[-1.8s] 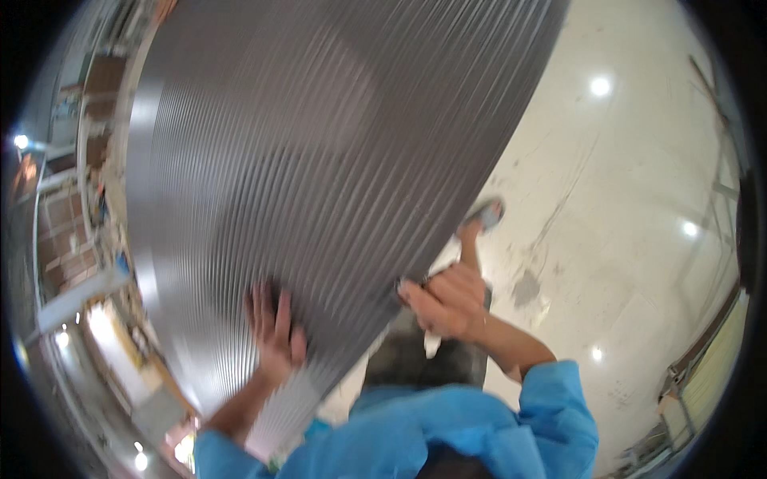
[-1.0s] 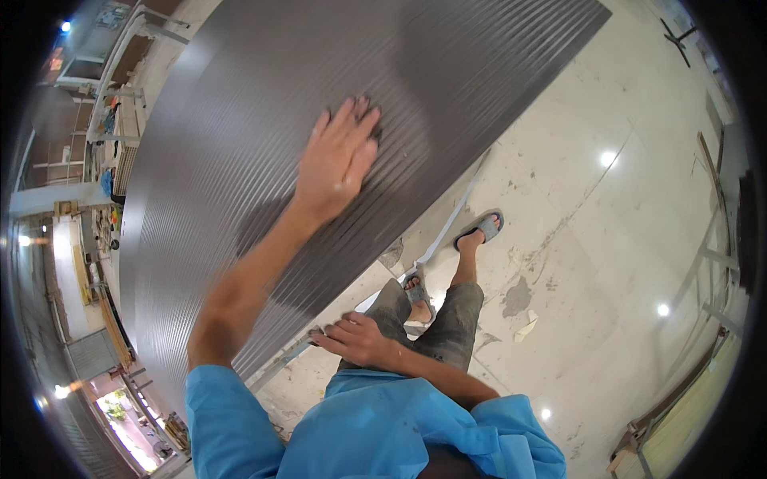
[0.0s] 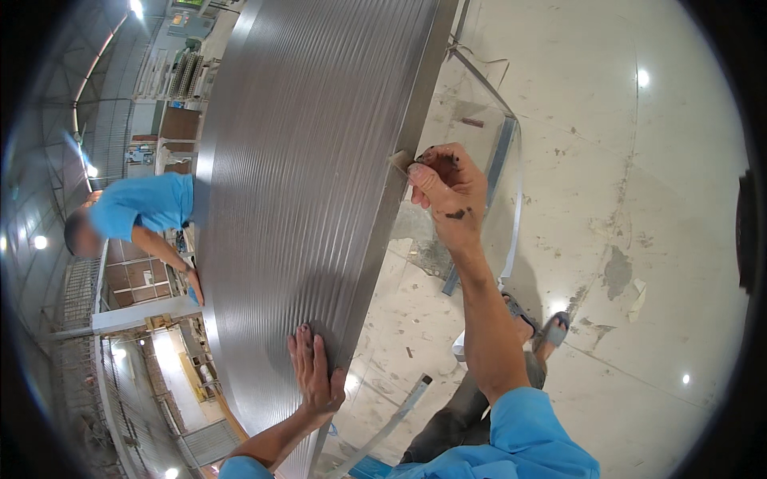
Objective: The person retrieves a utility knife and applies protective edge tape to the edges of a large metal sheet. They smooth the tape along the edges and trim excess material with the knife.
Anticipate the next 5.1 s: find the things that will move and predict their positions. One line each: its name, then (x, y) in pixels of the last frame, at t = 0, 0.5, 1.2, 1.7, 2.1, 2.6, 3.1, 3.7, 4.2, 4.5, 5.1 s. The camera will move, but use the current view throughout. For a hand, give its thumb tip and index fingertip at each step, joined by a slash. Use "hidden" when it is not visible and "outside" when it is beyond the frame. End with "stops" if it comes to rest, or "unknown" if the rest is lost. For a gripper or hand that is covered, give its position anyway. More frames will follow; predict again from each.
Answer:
small metal trimming blade: (404, 162) (392, 187) (391, 201) (391, 187) (402, 186) (389, 207) (386, 207) (367, 289) (359, 327) (347, 335) (332, 395)
left hand: (337, 369)/(316, 335) (336, 371)/(313, 334) (335, 371)/(314, 333) (334, 371)/(313, 334) (332, 372)/(313, 334) (331, 372)/(315, 334) (321, 373)/(312, 335) (295, 405)/(292, 381) stops
right hand: (411, 166)/(418, 162) (394, 197)/(409, 193) (392, 202)/(404, 199) (396, 200)/(410, 197) (398, 191)/(409, 189) (389, 218)/(402, 216) (388, 226)/(401, 217) (367, 298)/(377, 294) (357, 327)/(364, 317) (350, 344)/(356, 338) (333, 396)/(339, 399)

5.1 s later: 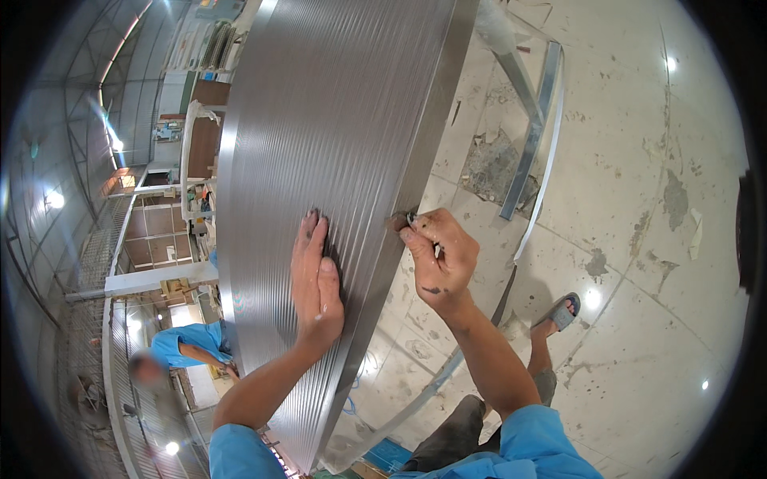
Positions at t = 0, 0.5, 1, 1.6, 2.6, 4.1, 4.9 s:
small metal trimming blade: (400, 222) (449, 326) (412, 357) (352, 384) (372, 307) (335, 454) (314, 471)
left hand: (327, 259)/(319, 221) (373, 273)/(348, 229) (344, 408)/(326, 391) (329, 440)/(325, 428) (325, 437)/(318, 426) (304, 465)/(298, 456) (308, 466)/(300, 455)
right hand: (400, 230)/(413, 229) (442, 330)/(442, 318) (411, 366)/(417, 344) (359, 388)/(351, 385) (378, 320)/(386, 311) (337, 455)/(338, 456) (315, 471)/(312, 472)

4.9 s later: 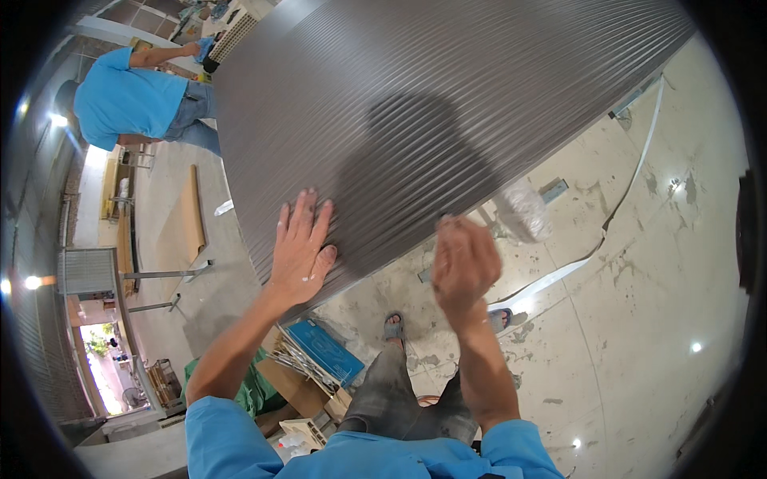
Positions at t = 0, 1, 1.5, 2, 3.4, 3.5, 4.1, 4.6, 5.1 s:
small metal trimming blade: (447, 219) (399, 368) (389, 267) (529, 282) hidden hidden hidden hidden hidden
left hand: (334, 250)/(324, 204) (283, 270)/(302, 258) (239, 171)/(245, 169) (332, 275)/(314, 242) unknown
right hand: (442, 229)/(445, 220) (394, 370)/(398, 367) (382, 265)/(388, 276) (524, 287)/(527, 274) unknown

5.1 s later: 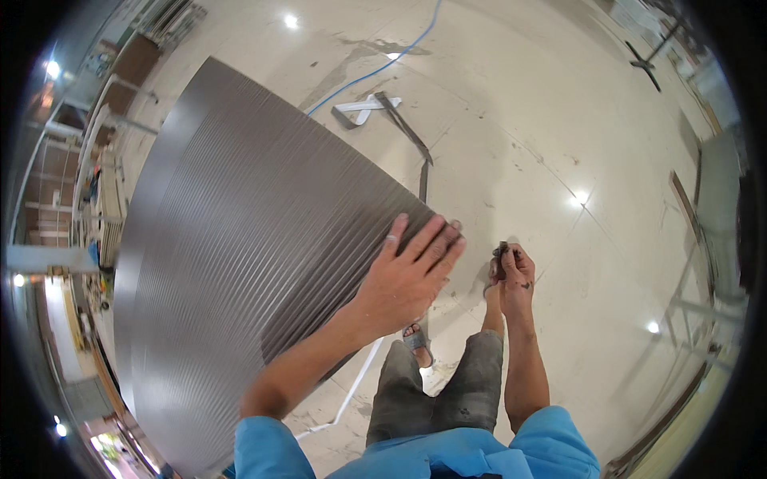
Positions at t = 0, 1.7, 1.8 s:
small metal trimming blade: (502, 249) (398, 198) (387, 190)
left hand: (443, 285)/(457, 241) (337, 249)/(322, 216) (336, 251)/(321, 219)
right hand: (506, 248)/(497, 246) (392, 197)/(381, 184) (388, 194)/(376, 178)

